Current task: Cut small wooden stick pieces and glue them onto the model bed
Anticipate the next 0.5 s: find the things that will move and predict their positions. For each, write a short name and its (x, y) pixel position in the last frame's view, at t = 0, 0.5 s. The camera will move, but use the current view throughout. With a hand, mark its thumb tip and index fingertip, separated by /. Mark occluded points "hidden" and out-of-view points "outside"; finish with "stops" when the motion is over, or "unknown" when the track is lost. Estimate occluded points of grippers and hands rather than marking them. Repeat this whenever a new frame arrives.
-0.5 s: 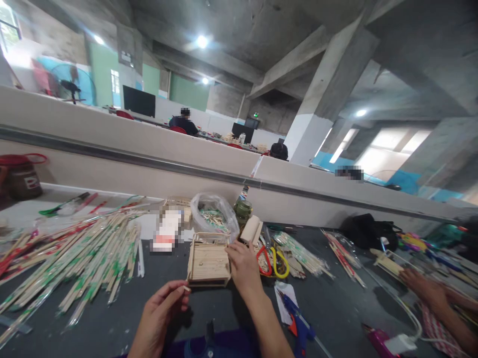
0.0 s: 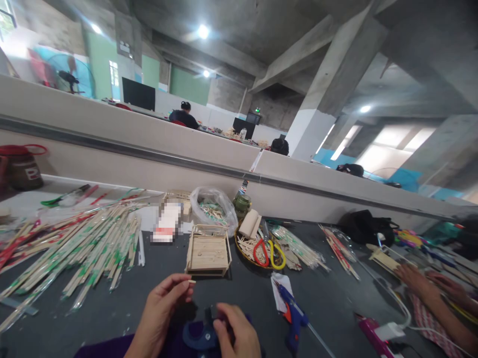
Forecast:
small wooden stick piece: (192, 282) (206, 308)
left hand: (192, 282)/(190, 279) (207, 303)/(214, 298)
right hand: (219, 322)/(213, 310) (208, 306)/(206, 313)

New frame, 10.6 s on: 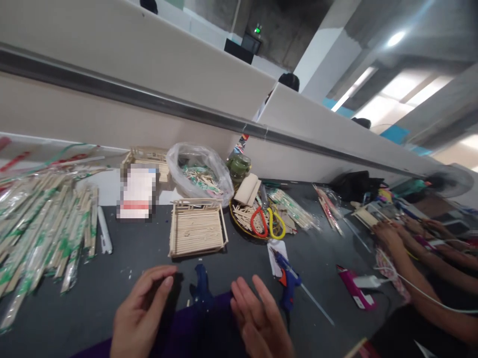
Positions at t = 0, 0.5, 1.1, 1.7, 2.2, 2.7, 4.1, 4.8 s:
dark blue pipe cutter: (200, 291) (200, 291) (200, 291) (200, 291) (200, 291) (200, 291) (223, 308) hidden
left hand: (174, 280)/(175, 274) (172, 287)/(175, 281) (166, 309)/(170, 296) outside outside (165, 352)/(179, 335) (179, 284)/(186, 276) (197, 271)/(203, 267)
right hand: (259, 315)/(252, 284) (342, 339)/(274, 300) (297, 337)/(229, 311) (267, 334)/(211, 311) (267, 345)/(208, 330) (256, 317)/(238, 301) (253, 324)/(242, 314) unknown

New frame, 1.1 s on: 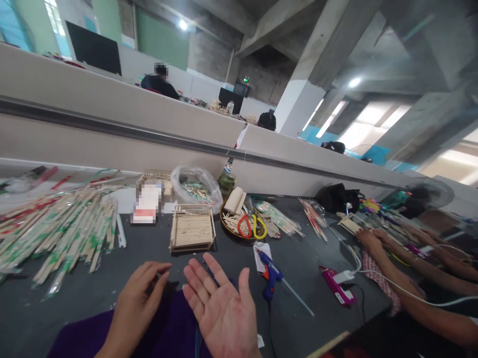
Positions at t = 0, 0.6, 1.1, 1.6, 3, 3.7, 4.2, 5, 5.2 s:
dark blue pipe cutter: (205, 279) (205, 279) (205, 279) (205, 279) (212, 292) hidden hidden hidden hidden
left hand: (168, 275)/(172, 269) (194, 318)/(212, 299) (192, 331)/(209, 320) (167, 300)/(177, 288) (178, 267)/(183, 264) (192, 261)/(198, 261) (194, 261)/(199, 264) (197, 264)/(192, 259) (194, 261)/(191, 259)
right hand: (247, 266)/(208, 255) (232, 273)/(198, 261) (231, 278)/(195, 269) (231, 276)/(221, 274) (236, 302)/(227, 295) unknown

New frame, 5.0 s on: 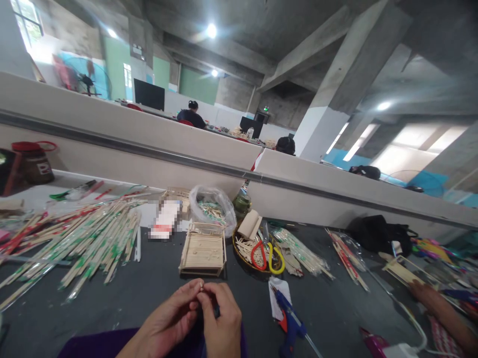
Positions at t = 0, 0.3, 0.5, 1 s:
left hand: (203, 290)/(200, 284) (200, 286)/(198, 283) (195, 283)/(193, 283) (200, 287)/(195, 298)
right hand: (203, 294)/(198, 294) (202, 290)/(196, 295) (201, 287)/(195, 291) (216, 286)/(209, 281)

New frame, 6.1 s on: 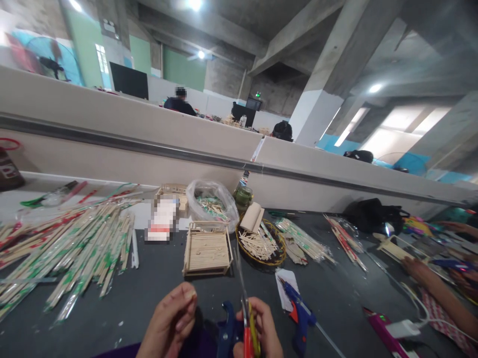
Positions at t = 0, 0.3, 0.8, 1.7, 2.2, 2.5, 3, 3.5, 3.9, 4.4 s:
small wooden stick piece: (193, 293) (182, 299) (182, 297) (183, 294) (184, 297) (184, 295) (185, 297) (180, 297) (177, 297) (175, 295)
left hand: (198, 293)/(192, 305) (190, 291)/(184, 305) (190, 280)/(198, 280) (177, 278)/(188, 263) (180, 279)/(189, 266) (170, 274)/(190, 262) (164, 274)/(195, 262) (165, 277)/(197, 265) (164, 278)/(186, 265) (166, 278)/(184, 262)

